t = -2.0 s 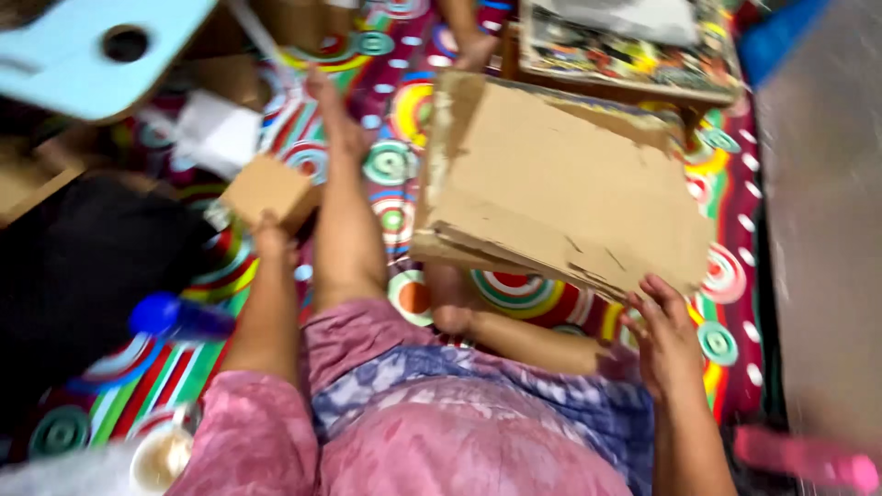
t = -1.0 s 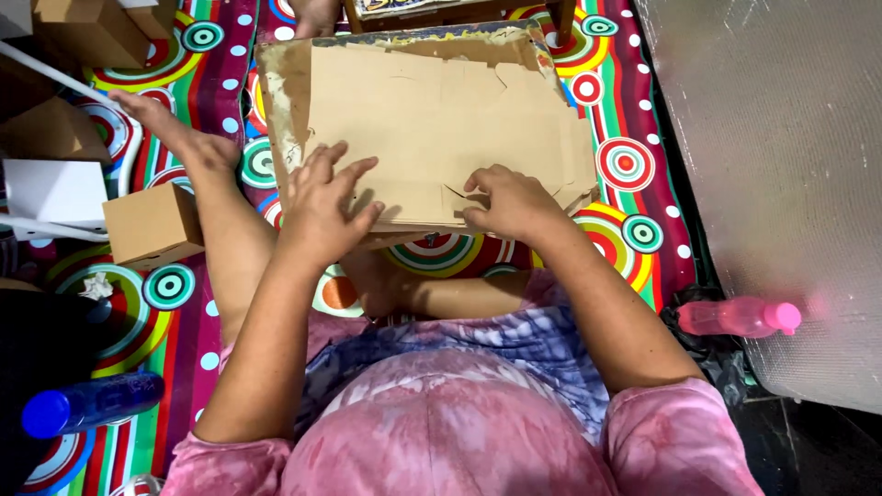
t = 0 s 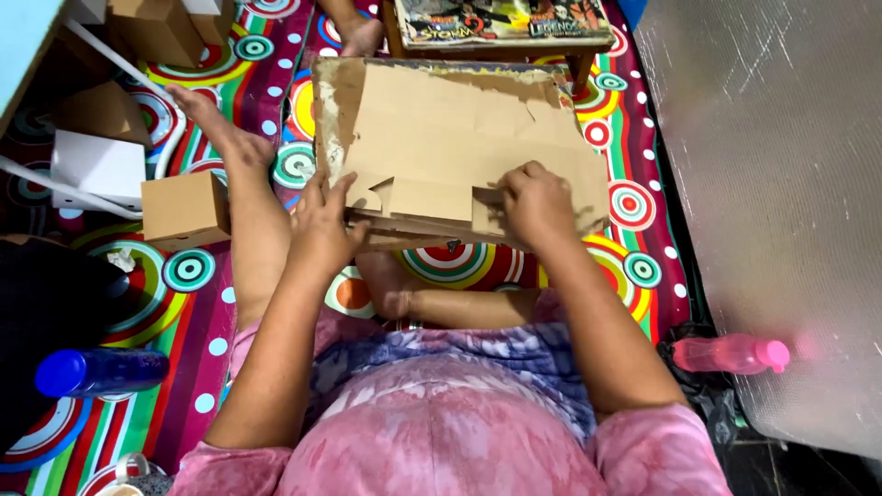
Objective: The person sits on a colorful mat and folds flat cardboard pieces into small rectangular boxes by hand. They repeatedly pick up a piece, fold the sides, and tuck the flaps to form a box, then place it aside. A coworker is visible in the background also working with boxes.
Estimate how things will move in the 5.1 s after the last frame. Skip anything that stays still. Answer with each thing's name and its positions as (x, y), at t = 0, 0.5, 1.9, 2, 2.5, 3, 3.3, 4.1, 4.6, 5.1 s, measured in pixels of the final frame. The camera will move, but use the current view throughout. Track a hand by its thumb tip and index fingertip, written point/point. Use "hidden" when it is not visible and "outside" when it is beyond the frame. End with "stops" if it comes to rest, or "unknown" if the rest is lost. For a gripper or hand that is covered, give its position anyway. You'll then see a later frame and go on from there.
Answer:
brown die-cut cardboard box blank: (469, 149) (491, 168) (457, 193) (453, 191) (453, 195) (444, 177) stops
left hand: (367, 227)/(353, 175) (428, 233)/(432, 217) (423, 228)/(421, 218) (417, 225)/(414, 219) (432, 233)/(433, 228) (422, 199)/(426, 196) (421, 218)/(419, 206) (441, 219)/(445, 211) (441, 220)/(444, 217) (452, 221)/(462, 211)
right hand: (505, 193)/(504, 189) (548, 230)/(536, 225) (546, 233)/(560, 211) (557, 238)/(563, 218) (539, 225)/(554, 205) (552, 197)/(548, 178) (522, 198)/(523, 188) (488, 199)/(480, 191) (488, 197)/(484, 191) (485, 203)/(481, 199)

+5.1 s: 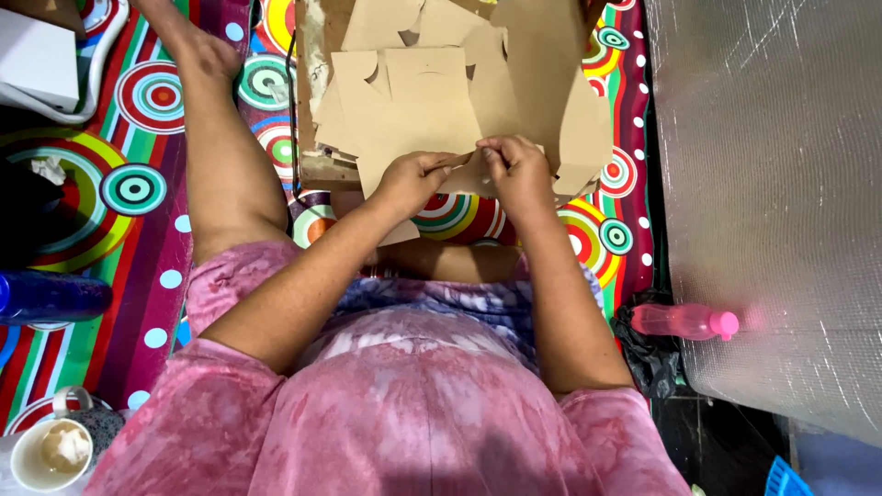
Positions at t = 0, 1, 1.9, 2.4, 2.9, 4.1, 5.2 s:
brown die-cut cardboard box blank: (448, 117) (450, 121) (446, 119) (454, 112) (452, 103) (462, 105) (441, 126)
left hand: (449, 166)/(460, 156) (453, 167)/(456, 158) (455, 161)/(458, 156) (390, 166)/(407, 144) (417, 168)/(413, 165) (346, 89)/(326, 71) (420, 200)/(444, 169)
right hand: (486, 150)/(482, 145) (489, 160)/(483, 154) (492, 168)/(480, 149) (490, 151)/(495, 153) (477, 161)/(481, 158) (486, 163)/(488, 172) (470, 224)/(464, 198)

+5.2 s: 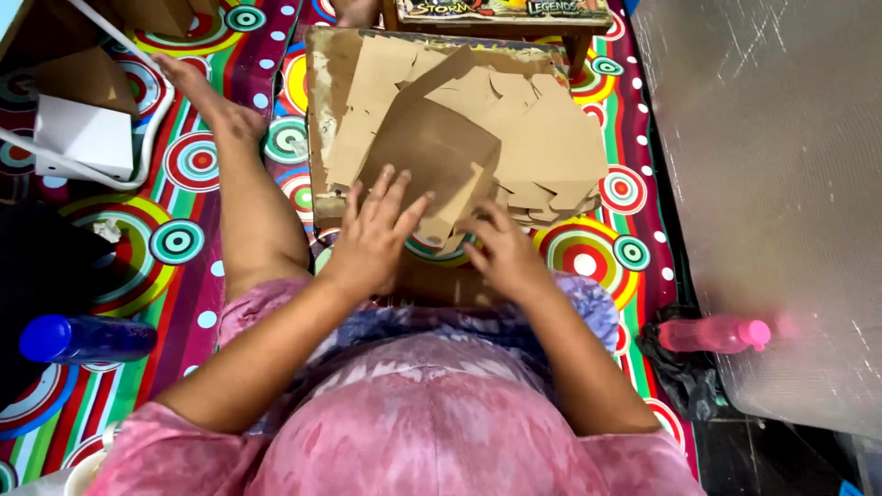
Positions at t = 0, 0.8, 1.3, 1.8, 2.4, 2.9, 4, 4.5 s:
brown die-cut cardboard box blank: (430, 158) (457, 145) (457, 142) (456, 137) (463, 142) (472, 145) (464, 137) (436, 161)
left hand: (416, 225)/(433, 195) (427, 172)/(427, 169) (440, 178)/(455, 174) (434, 173)/(451, 173) (447, 191)/(456, 185) (457, 191)/(459, 190) (420, 231)/(412, 207) (390, 209)/(372, 176)
right hand: (467, 246)/(459, 222) (504, 198)/(511, 199) (493, 182)/(489, 172) (481, 176)/(478, 166) (477, 202)/(459, 181) (468, 200)/(479, 188) (454, 190)/(454, 163) (446, 228)/(444, 211)

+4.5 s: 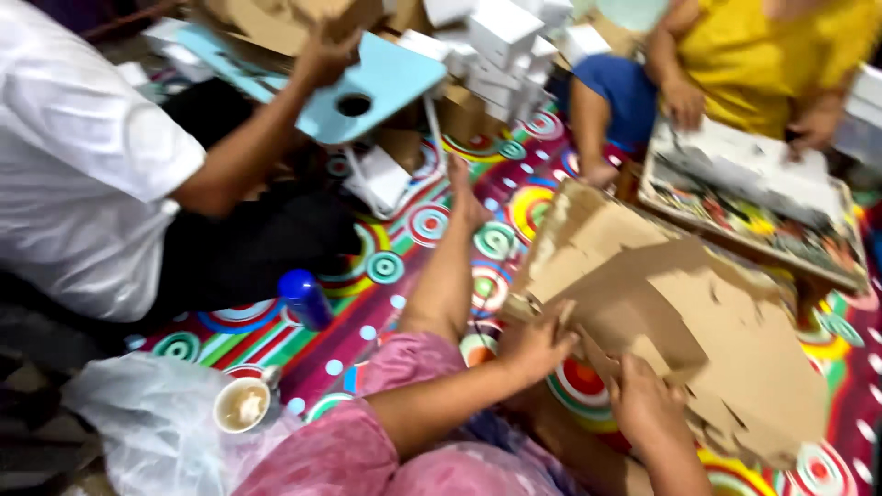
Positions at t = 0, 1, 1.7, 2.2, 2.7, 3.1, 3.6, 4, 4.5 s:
brown die-cut cardboard box blank: (634, 320) (633, 320) (654, 328) (635, 317) (639, 321) (632, 321) (641, 318) (661, 322) (617, 316)
left hand: (571, 336)/(569, 301) (569, 303)/(576, 295) (570, 324)/(587, 286) (587, 336)/(599, 324) (608, 342)/(602, 335) (607, 348)/(598, 342) (610, 337)/(612, 334) (585, 335)/(579, 298) (562, 319)/(556, 284)
right hand: (610, 381)/(614, 365) (615, 370)/(620, 352) (604, 350)/(616, 354) (635, 380)/(635, 380) (631, 370)/(638, 378) (623, 371)/(620, 369) (625, 367)/(621, 367) (639, 354)/(646, 331) (660, 363)/(672, 347)

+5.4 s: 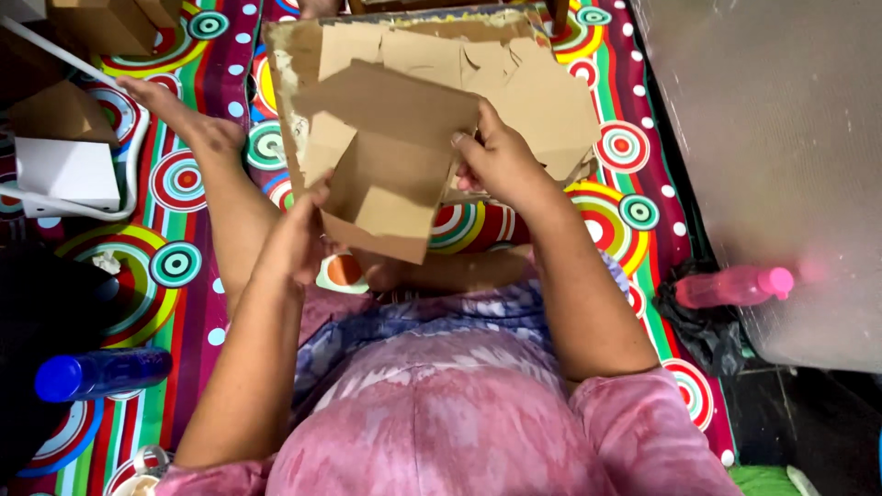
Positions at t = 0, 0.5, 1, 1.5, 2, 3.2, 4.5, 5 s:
brown die-cut cardboard box blank: (393, 179) (388, 148) (397, 137) (418, 150) (414, 146) (405, 146) (459, 152) (468, 147)
left hand: (328, 190)/(326, 165) (368, 148)/(321, 130) (395, 179)/(332, 122) (384, 139)/(357, 116) (415, 199)/(408, 199) (414, 212)/(402, 208) (415, 162)/(404, 128) (431, 170)/(423, 140)
right hand: (460, 140)/(456, 105) (436, 153)/(457, 134) (418, 202)/(439, 171) (473, 175)/(475, 162) (469, 178)/(462, 169) (464, 200)/(443, 167) (493, 181)/(520, 174) (492, 175)/(524, 172)

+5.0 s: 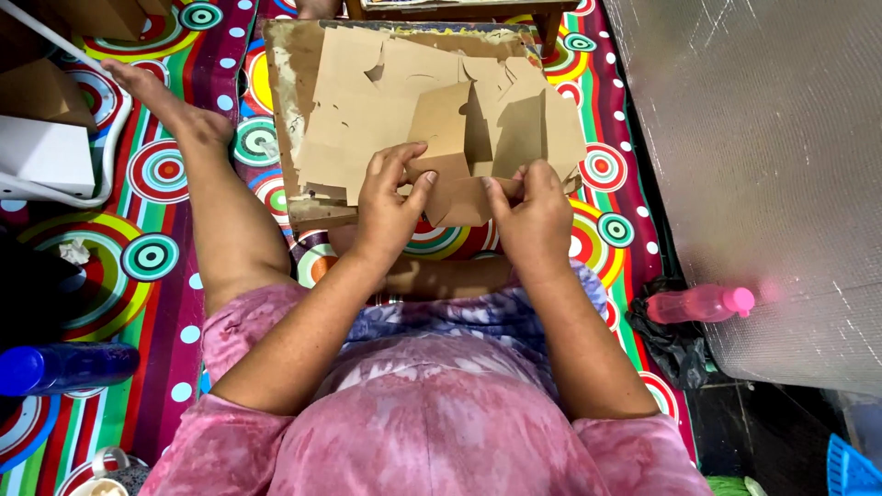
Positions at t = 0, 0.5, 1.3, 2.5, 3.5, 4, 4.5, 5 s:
brown die-cut cardboard box blank: (466, 154) (462, 163) (448, 160) (400, 140) (386, 130) (385, 133) (394, 130) (388, 138)
left hand: (429, 174)/(423, 144) (419, 181)/(428, 160) (440, 192)/(428, 152) (365, 183)/(365, 169) (372, 174)/(358, 174) (365, 164)/(345, 181) (368, 162)/(364, 160) (332, 153)/(323, 133)
right hand: (487, 183)/(518, 182) (480, 207)/(481, 162) (452, 213)/(460, 170) (419, 189)/(408, 161) (438, 179)/(420, 158) (412, 187)/(437, 153) (433, 185)/(433, 147) (445, 185)/(424, 162)

